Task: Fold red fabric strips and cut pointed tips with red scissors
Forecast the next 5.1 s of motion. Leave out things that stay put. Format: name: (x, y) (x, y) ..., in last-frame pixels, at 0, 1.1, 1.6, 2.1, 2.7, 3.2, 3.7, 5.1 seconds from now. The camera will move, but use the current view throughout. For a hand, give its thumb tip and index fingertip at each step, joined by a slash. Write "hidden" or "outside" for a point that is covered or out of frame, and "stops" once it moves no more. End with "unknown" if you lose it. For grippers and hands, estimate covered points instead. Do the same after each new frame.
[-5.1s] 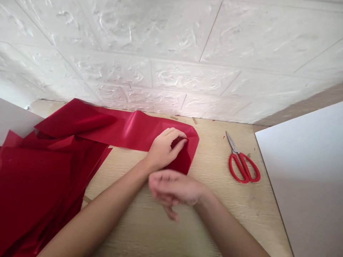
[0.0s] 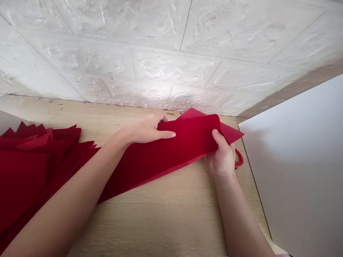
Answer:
long red fabric strip: (163, 153) (167, 152) (160, 154) (184, 145) (157, 137) (147, 134) (131, 132) (133, 129)
left hand: (175, 134)/(168, 129) (184, 115)/(179, 118) (181, 116)/(177, 121) (151, 146)/(151, 136) (93, 129)/(101, 133) (105, 112)/(105, 116) (82, 112)/(89, 113) (194, 133)/(193, 119)
right hand: (212, 128)/(214, 128) (204, 146)/(201, 176) (198, 132)/(202, 142) (246, 129)/(256, 139) (223, 138)/(227, 144) (204, 141)/(209, 148) (195, 141)/(202, 147) (206, 144)/(208, 134)

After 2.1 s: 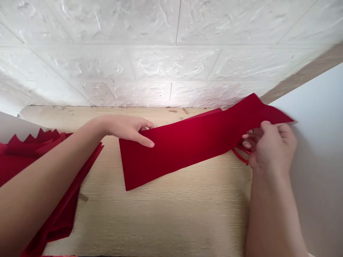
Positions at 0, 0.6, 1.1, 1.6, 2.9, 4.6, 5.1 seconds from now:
long red fabric strip: (188, 141) (160, 135) (150, 133) (134, 131) (136, 128) (173, 112) (173, 111)
left hand: (154, 144)/(154, 135) (99, 131)/(106, 135) (110, 114)/(110, 118) (89, 116)/(96, 116) (199, 129)/(197, 115) (205, 127)/(206, 113) (205, 126)/(206, 113)
right hand: (256, 120)/(268, 130) (229, 132)/(235, 138) (208, 136)/(215, 143) (199, 137)/(207, 143) (212, 139)/(213, 130) unknown

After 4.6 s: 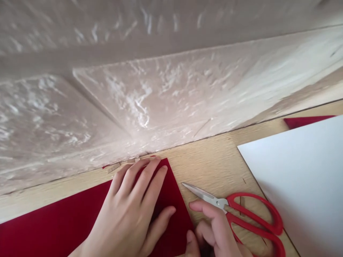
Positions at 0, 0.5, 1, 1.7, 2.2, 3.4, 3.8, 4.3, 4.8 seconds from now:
long red fabric strip: (75, 221) (76, 219) (62, 235) outside outside outside outside outside outside
left hand: (169, 202)/(166, 167) (168, 200)/(167, 168) (166, 201)/(165, 170) (168, 209)/(165, 173) (166, 212)/(163, 172) (158, 218)/(161, 172) (154, 233)/(164, 181) (153, 236)/(162, 184) (139, 247)/(148, 183)

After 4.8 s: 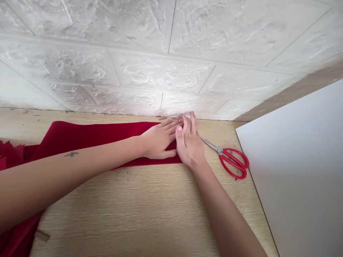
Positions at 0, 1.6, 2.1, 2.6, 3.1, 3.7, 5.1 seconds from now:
long red fabric strip: (105, 134) (118, 143) (116, 143) (134, 147) (218, 114) (130, 145) (134, 143)
left hand: (179, 152)/(185, 130) (80, 125)/(76, 115) (69, 124)/(77, 126) (145, 93)/(173, 102) (141, 30)/(162, 46) (81, 125)/(85, 122) (177, 158)/(180, 159)
right hand: (177, 126)/(181, 115) (166, 131)/(180, 118) (168, 130)/(180, 118) unknown

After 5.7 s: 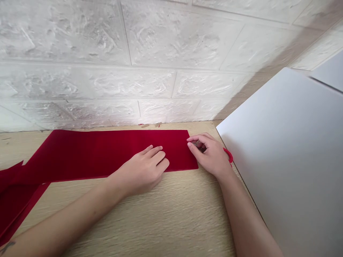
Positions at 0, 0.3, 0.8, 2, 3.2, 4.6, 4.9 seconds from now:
long red fabric strip: (113, 153) (112, 153) (113, 152) (113, 150) (110, 150) (106, 151) (106, 154)
left hand: (160, 165)/(163, 165) (160, 166)/(161, 167) (156, 166)/(160, 170) (163, 166)/(165, 170) (165, 173)/(160, 174) (158, 172)/(168, 149) (158, 170)/(167, 149)
right hand: (189, 143)/(187, 142) (188, 148)/(186, 144) (188, 148)/(185, 144) (192, 147)/(188, 139) (166, 143)/(175, 129) (185, 147)/(173, 147) (184, 160)/(172, 151)

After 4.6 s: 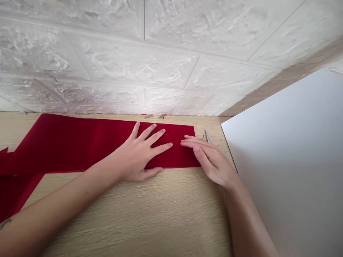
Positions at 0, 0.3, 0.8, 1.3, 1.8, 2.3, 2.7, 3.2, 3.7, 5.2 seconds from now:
long red fabric strip: (107, 144) (107, 146) (112, 146) (112, 147) (114, 147) (116, 146) (115, 147) (115, 148) (115, 148) (110, 148)
left hand: (161, 167)/(172, 145) (162, 166)/(172, 145) (154, 165)/(160, 169) (152, 165)/(161, 168) (153, 166)/(162, 168) (159, 164)/(162, 165) (153, 166)/(163, 165) (158, 168)/(165, 166) (161, 173)/(165, 173) (144, 141)/(149, 122)
right hand: (193, 147)/(179, 144) (188, 157)/(177, 147) (190, 158)/(177, 149) (183, 168)/(176, 152) (184, 166)/(176, 158) (179, 166)/(173, 166) (180, 166)/(174, 169) (179, 167)/(174, 167) (180, 167)/(175, 170) (168, 134)/(181, 122)

